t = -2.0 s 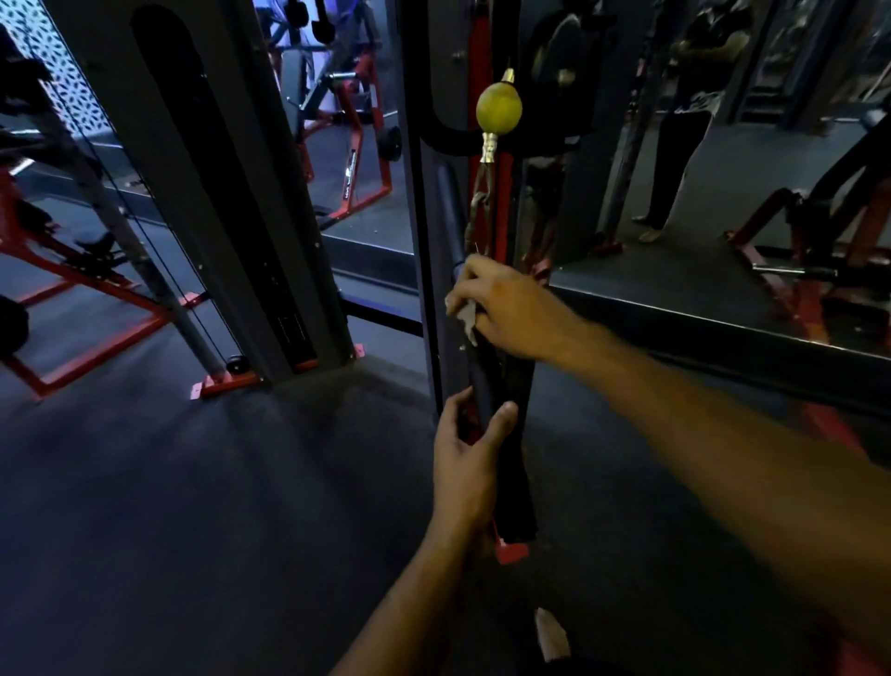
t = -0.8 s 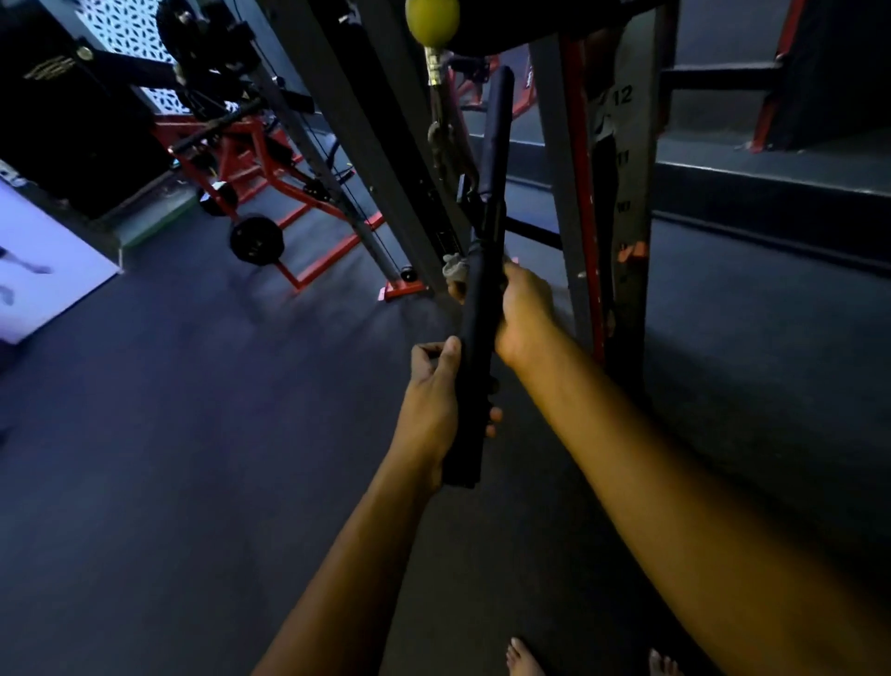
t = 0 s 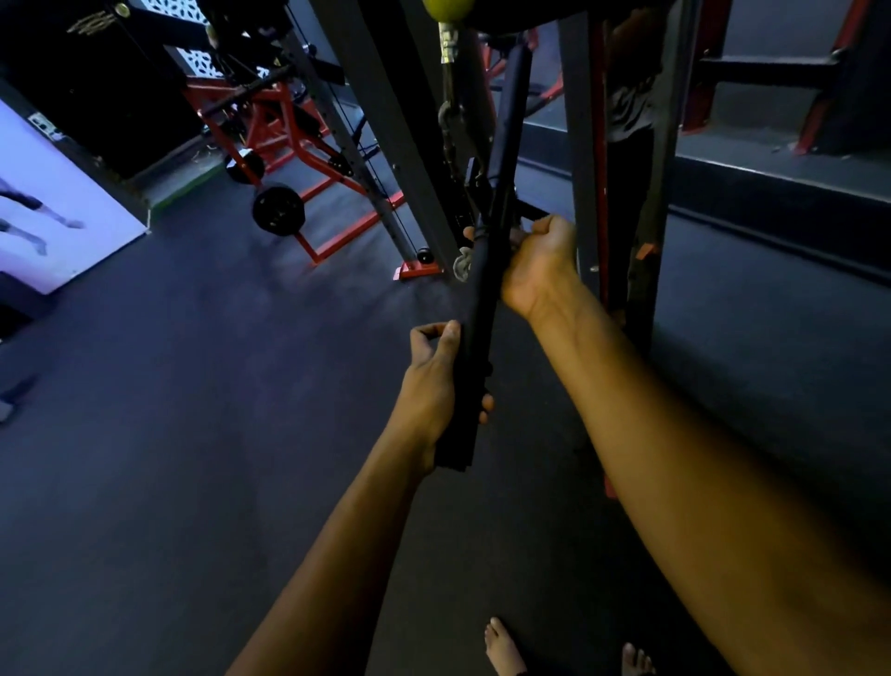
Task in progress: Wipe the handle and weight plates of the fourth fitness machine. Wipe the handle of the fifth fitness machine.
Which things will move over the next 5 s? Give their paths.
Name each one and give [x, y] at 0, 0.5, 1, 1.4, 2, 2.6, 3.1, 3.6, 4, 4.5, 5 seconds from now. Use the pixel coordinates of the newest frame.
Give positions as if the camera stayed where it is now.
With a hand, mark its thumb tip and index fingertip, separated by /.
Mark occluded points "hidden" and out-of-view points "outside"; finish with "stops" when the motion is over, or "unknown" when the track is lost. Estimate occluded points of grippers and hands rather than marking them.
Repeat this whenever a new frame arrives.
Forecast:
small grey wiping cloth: [464, 262] [473, 265] [525, 262] [482, 286] [510, 357] [550, 459] [424, 535] [203, 548] outside outside outside
left hand: [456, 326]/[461, 332] [461, 328]/[476, 339] [462, 338]/[476, 350] [469, 343]/[479, 353] [472, 335]/[498, 353] [482, 361]/[502, 362] [407, 503]/[426, 470] [192, 571]/[196, 554] outside outside outside
right hand: [526, 220]/[502, 223] [508, 257]/[504, 251] [529, 251]/[511, 255] [516, 281]/[511, 278] [523, 438]/[514, 426] [551, 451]/[542, 443] [440, 530]/[435, 512] [214, 544]/[208, 534] outside outside outside

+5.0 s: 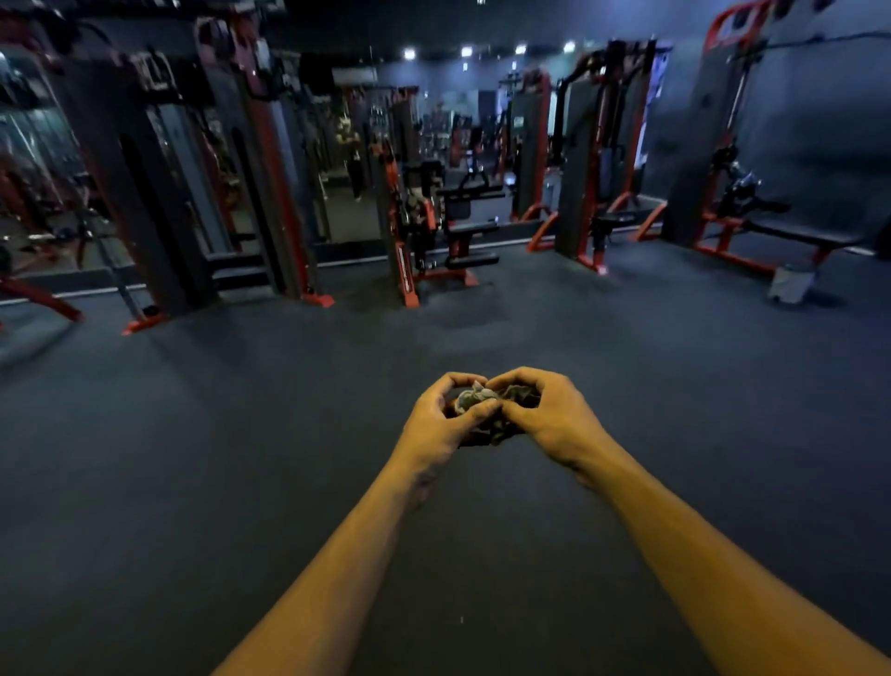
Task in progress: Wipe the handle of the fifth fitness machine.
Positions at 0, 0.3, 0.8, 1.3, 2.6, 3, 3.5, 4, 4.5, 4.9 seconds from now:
small grey wiping cloth: [483, 406] [487, 293] [503, 212] [482, 209] [468, 181] [469, 174] [473, 170] [476, 172] [484, 172] [493, 172]
left hand: [494, 405]/[484, 391] [486, 295]/[484, 286] [497, 210]/[485, 215] [475, 212]/[478, 209] [466, 183]/[466, 178] [464, 178]/[465, 174] [469, 169]/[470, 170] [475, 173]/[474, 169] [483, 173]/[483, 172] [487, 174]/[487, 172]
right hand: [496, 406]/[489, 393] [495, 291]/[493, 279] [505, 219]/[500, 209] [483, 210]/[479, 206] [466, 182]/[466, 178] [472, 178]/[469, 175] [473, 170]/[474, 168] [480, 170]/[478, 170] [486, 171]/[486, 171] [495, 172]/[496, 170]

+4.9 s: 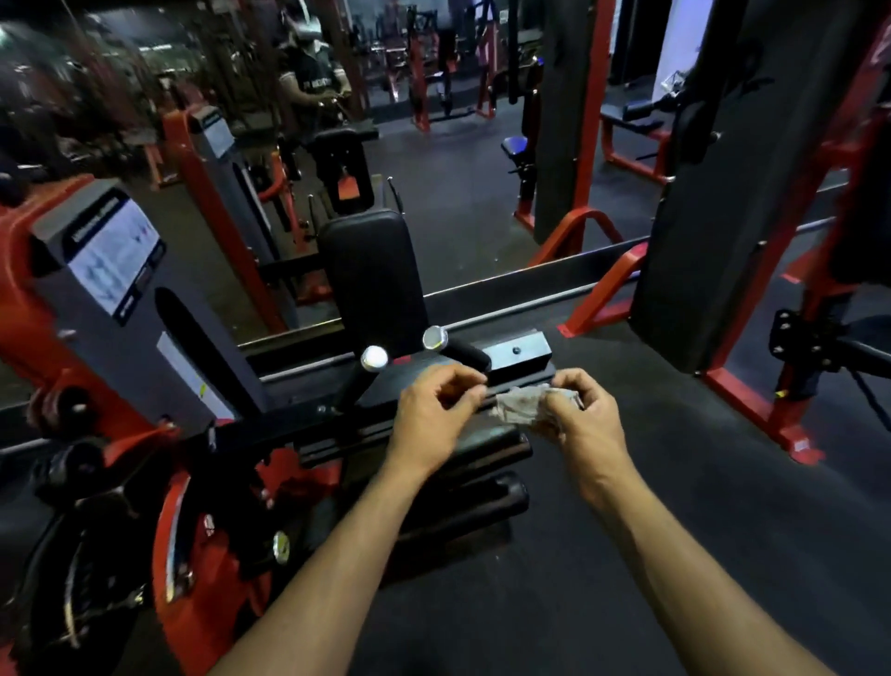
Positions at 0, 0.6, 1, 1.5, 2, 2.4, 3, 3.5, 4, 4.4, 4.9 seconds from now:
small grey wiping cloth: [526, 404] [499, 337] [486, 345] [483, 334] [462, 326] [474, 339] [464, 332] [483, 327] [483, 333] [481, 338] [460, 325]
left hand: [477, 391]/[479, 384] [442, 324]/[450, 321] [450, 335]/[440, 342] [415, 328]/[421, 329] [407, 348]/[398, 329] [416, 360]/[395, 357] [420, 358]/[393, 359] [468, 372]/[459, 379] [495, 361]/[494, 378] [485, 351]/[493, 363] [487, 353]/[495, 368]
right hand: [540, 406]/[551, 396] [496, 343]/[485, 333] [487, 343]/[478, 341] [486, 341]/[474, 330] [463, 330]/[459, 322] [477, 342]/[475, 337] [458, 331]/[459, 333] [477, 317]/[477, 336] [479, 328]/[481, 336] [479, 333]/[482, 340] [449, 318]/[454, 325]

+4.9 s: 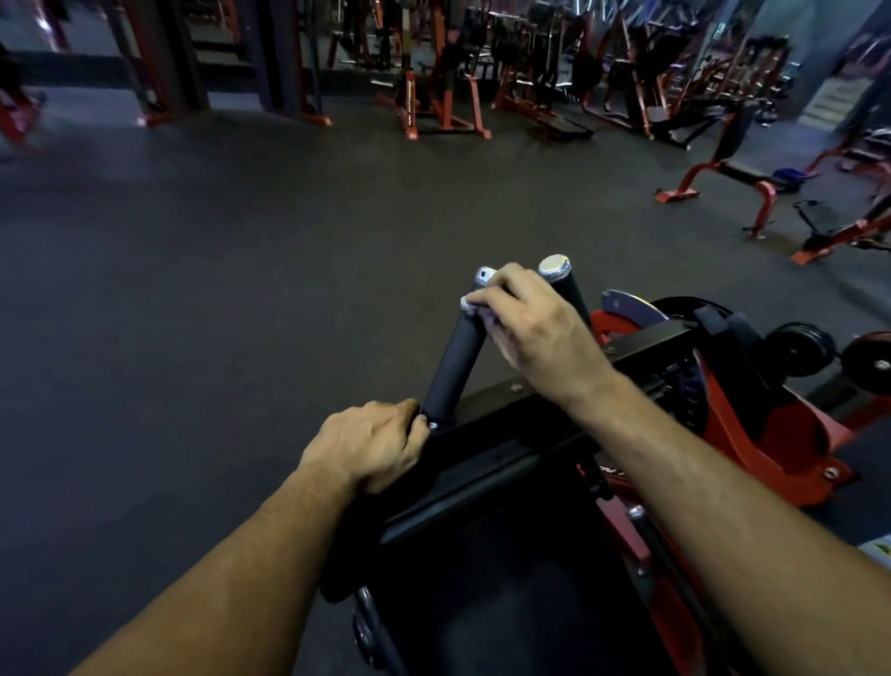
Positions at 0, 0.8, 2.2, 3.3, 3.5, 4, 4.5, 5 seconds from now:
small grey wiping cloth: [469, 305] [484, 333] [462, 335] [464, 323] [449, 360] [463, 340] [455, 338] [500, 309]
right hand: [487, 300]/[476, 293] [488, 335]/[477, 325] [462, 329]/[461, 325] [465, 320]/[453, 309] [448, 357]/[438, 346] [470, 341]/[457, 330] [460, 343]/[449, 331] [504, 312]/[498, 302]

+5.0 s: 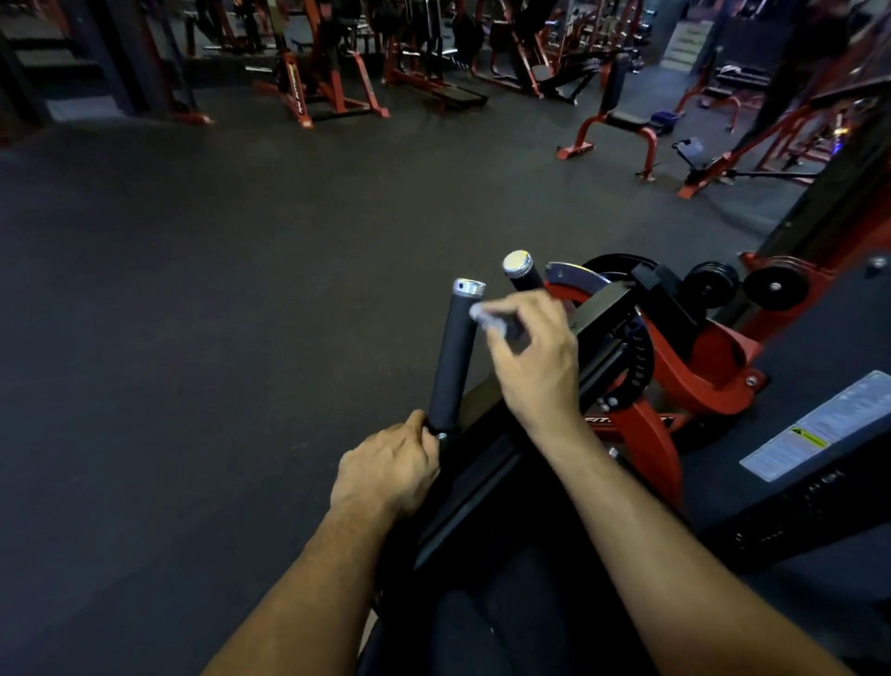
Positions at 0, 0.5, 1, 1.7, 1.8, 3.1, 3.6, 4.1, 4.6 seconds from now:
small grey wiping cloth: [489, 319] [453, 427] [485, 345] [483, 346] [477, 380] [570, 357] [560, 306] [561, 327] [566, 318]
left hand: [429, 424]/[427, 432] [429, 421]/[427, 427] [433, 425]/[437, 393] [432, 427]/[432, 386] [434, 428]/[436, 388] [567, 256]/[554, 242] [534, 242]/[509, 263] stops
right hand: [492, 321]/[486, 313] [467, 433]/[452, 425] [484, 352]/[481, 334] [488, 355]/[483, 339] [485, 388]/[477, 373] [575, 348]/[576, 346] [550, 306]/[552, 298] [560, 328]/[563, 324] [569, 317]/[568, 316]

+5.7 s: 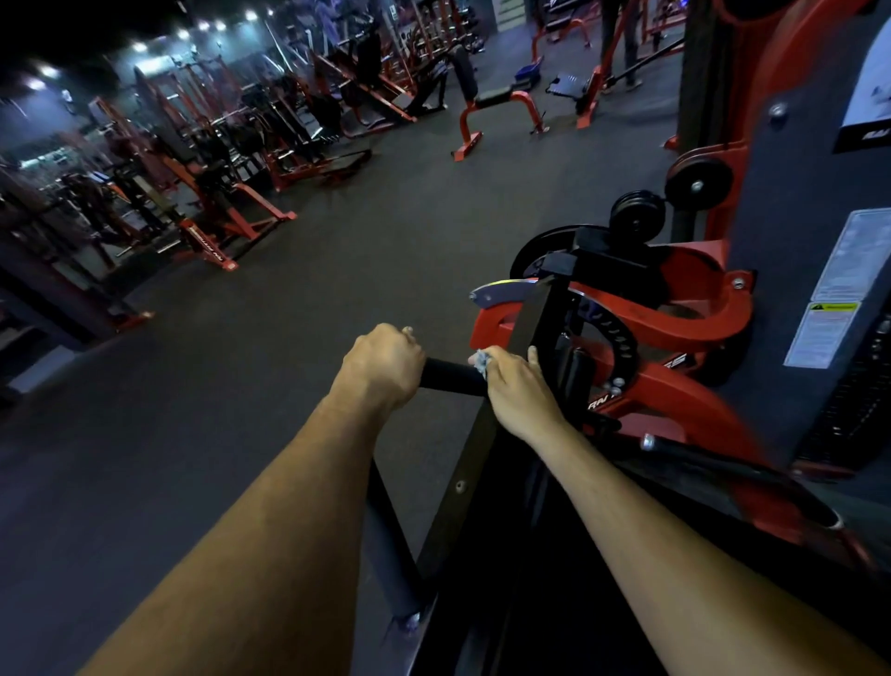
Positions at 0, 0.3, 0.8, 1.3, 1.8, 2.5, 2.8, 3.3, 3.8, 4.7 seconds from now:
small grey wiping cloth: [480, 362] [495, 378] [493, 370] [481, 361] [457, 356] [460, 378] [455, 373] [438, 357] [440, 364] [498, 387]
left hand: [405, 326]/[400, 358] [402, 328]/[399, 360] [405, 325]/[404, 360] [404, 326]/[400, 361] [403, 326]/[401, 362] [406, 322]/[401, 356] [420, 316]/[427, 339] [417, 313]/[435, 293] [416, 320]/[453, 326] [425, 334]/[454, 371]
right hand: [495, 363]/[475, 367] [513, 387]/[488, 361] [510, 372]/[479, 366] [497, 369]/[471, 358] [478, 363]/[452, 350] [477, 405]/[455, 347] [470, 378]/[460, 352] [438, 349]/[430, 355] [446, 363]/[437, 351] [499, 389]/[496, 385]

